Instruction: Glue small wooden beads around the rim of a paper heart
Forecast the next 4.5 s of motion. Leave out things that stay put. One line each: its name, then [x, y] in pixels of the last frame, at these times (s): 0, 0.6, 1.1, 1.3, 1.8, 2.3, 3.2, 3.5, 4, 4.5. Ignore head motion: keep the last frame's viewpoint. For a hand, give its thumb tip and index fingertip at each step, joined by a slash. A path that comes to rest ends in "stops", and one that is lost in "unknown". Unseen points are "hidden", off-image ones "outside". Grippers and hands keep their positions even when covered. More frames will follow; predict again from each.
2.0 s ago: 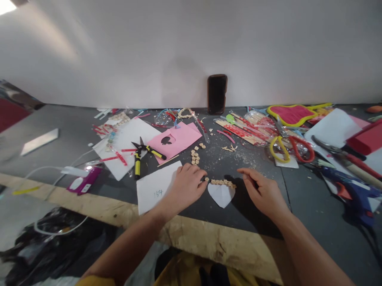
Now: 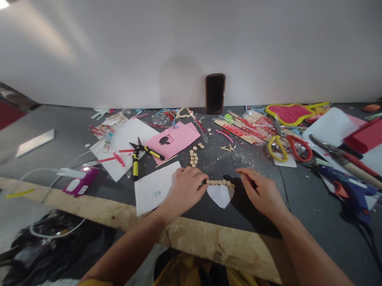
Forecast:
small wooden bead: [208, 182] [207, 182] [199, 183] [200, 183] [205, 185] stops
small wooden bead: hidden hidden hidden hidden hidden hidden hidden [193, 150] [186, 160] [203, 195]
left hand: [208, 182]/[208, 181] [207, 182]/[207, 182] [199, 184]/[198, 180] [200, 184]/[199, 184] [205, 186]/[204, 186] [205, 187]/[203, 186] [184, 153]/[189, 152] [189, 154]/[193, 154] [183, 161]/[184, 160] [201, 195]/[203, 195]

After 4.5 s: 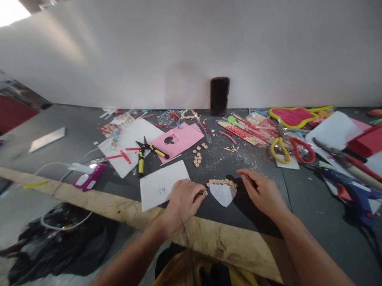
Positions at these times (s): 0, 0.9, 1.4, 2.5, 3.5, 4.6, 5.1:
left hand: [204, 193]/[206, 193] [208, 190]/[206, 192] [207, 191]/[204, 192] [198, 166]/[199, 166] [199, 165]/[203, 161] [198, 169]/[201, 169] [198, 169]/[201, 170]
right hand: [244, 177]/[237, 173] [244, 177]/[237, 173] [244, 178]/[237, 173] [248, 175]/[241, 169] [252, 159]/[255, 155] [238, 193]/[238, 189] [238, 193]/[238, 190]

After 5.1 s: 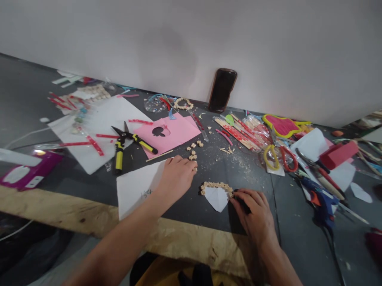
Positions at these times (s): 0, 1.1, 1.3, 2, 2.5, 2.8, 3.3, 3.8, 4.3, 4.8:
small wooden bead: [196, 169] [219, 195] [223, 201] [234, 211] [234, 207] [231, 202] stops
small wooden bead: hidden hidden hidden hidden hidden hidden hidden hidden [195, 162] [206, 194]
left hand: [194, 169]/[196, 171] [218, 195]/[222, 189] [220, 201]/[224, 188] [209, 176]/[213, 177] [207, 175]/[212, 177] [208, 177]/[212, 178] [208, 178]/[211, 180] [205, 174]/[207, 175] [194, 164]/[195, 161] [206, 195]/[205, 193]
right hand: [234, 198]/[233, 194] [232, 203]/[229, 195] [227, 203]/[222, 193] [240, 216]/[239, 211] [236, 212]/[236, 208] [235, 206]/[234, 202] [233, 205]/[233, 201] [233, 205]/[233, 201] [244, 206]/[242, 198] [248, 209]/[244, 202]

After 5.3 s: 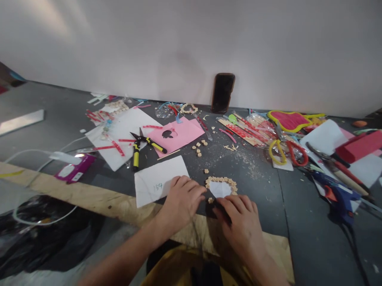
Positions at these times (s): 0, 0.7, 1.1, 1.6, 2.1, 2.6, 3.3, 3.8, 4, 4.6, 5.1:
small wooden bead: [211, 200] [209, 191] [209, 190] [209, 190] [209, 190] [209, 190] [209, 190] [209, 190] hidden hidden hidden
small wooden bead: [207, 171] [194, 166] [195, 167] [196, 168] [192, 166] [198, 195] [207, 206] [208, 203] [209, 205] [210, 205] [205, 191]
left hand: [204, 195]/[207, 191] [197, 173]/[207, 166] [201, 172]/[206, 169] [202, 172]/[207, 169] [200, 168]/[201, 167] [208, 194]/[209, 194] [200, 198]/[205, 199] [200, 198]/[211, 193] stops
right hand: [218, 206]/[217, 201] [212, 191]/[213, 190] [213, 191]/[213, 189] [213, 193]/[215, 188] [223, 193]/[220, 186] [214, 199]/[211, 192] [220, 212]/[218, 207] [219, 206]/[218, 207] [219, 207]/[219, 207] [222, 210]/[218, 208] [218, 196]/[215, 194]

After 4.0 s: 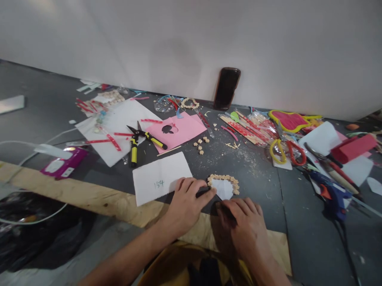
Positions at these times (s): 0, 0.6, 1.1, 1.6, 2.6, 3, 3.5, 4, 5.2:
small wooden bead: [218, 205] [220, 206] [216, 192] stops
right hand: [222, 205]/[221, 205] [225, 208]/[221, 206] [221, 194]/[217, 192] [217, 195]/[219, 192] stops

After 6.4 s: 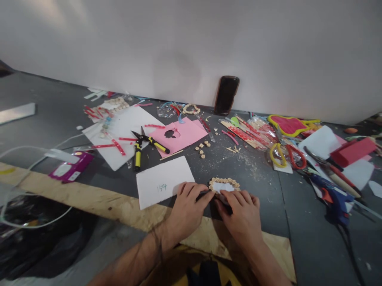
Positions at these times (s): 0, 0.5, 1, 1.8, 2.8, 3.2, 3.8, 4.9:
small wooden bead: hidden [198, 149] [198, 148] [227, 207] [222, 198] stops
left hand: [204, 199]/[214, 193] [184, 162]/[190, 155] [198, 148]/[198, 149] [225, 209]/[228, 203] [213, 195]/[219, 193] [214, 195]/[218, 194] [212, 194]/[217, 192] [207, 191]/[213, 189]
right hand: [220, 198]/[221, 193] [255, 216]/[253, 206] [269, 222]/[263, 214] [237, 216]/[230, 209] [226, 202]/[224, 201] [224, 201]/[224, 198] stops

